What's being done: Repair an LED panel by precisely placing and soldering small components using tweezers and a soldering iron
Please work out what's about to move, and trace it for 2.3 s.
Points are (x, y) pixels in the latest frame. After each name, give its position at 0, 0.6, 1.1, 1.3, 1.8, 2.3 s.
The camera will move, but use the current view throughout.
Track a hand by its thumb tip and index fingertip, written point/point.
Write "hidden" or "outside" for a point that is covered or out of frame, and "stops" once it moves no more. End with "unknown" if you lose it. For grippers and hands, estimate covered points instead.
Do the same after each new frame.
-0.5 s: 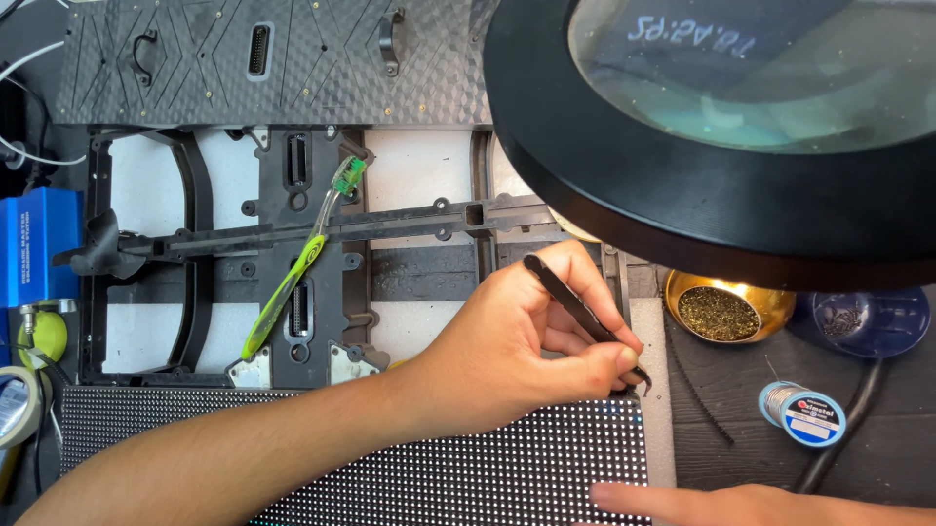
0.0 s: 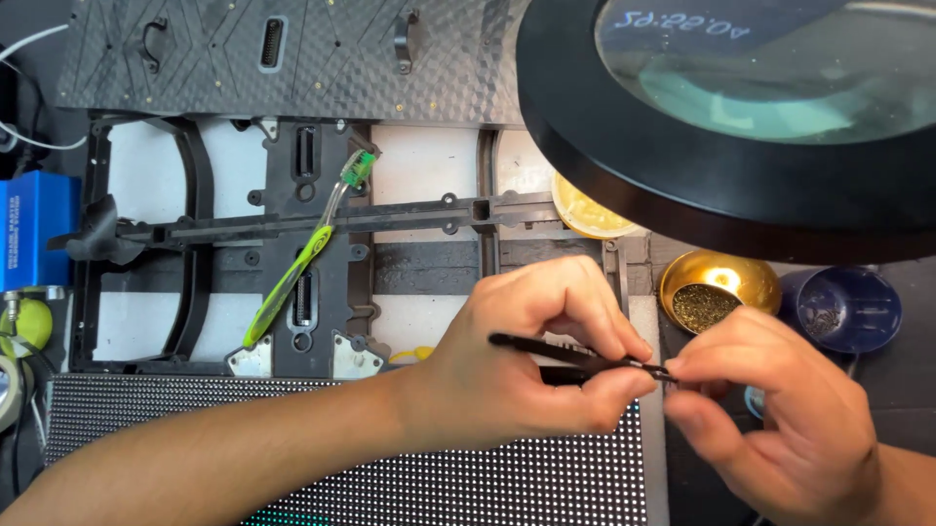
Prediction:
black curved-tip tweezers: (581, 358) (563, 330) (569, 330) (570, 331) (571, 341) (574, 381)
left hand: (647, 386)/(613, 352) (626, 341)/(594, 325) (626, 351)/(597, 330) (626, 352)/(599, 334) (633, 361)/(600, 339) (646, 391)/(612, 379)
right hand: (673, 414)/(682, 362) (675, 466)/(726, 467) (750, 497)/(704, 498) (735, 489)/(683, 483) (725, 507)/(707, 488) (673, 430)/(688, 422)

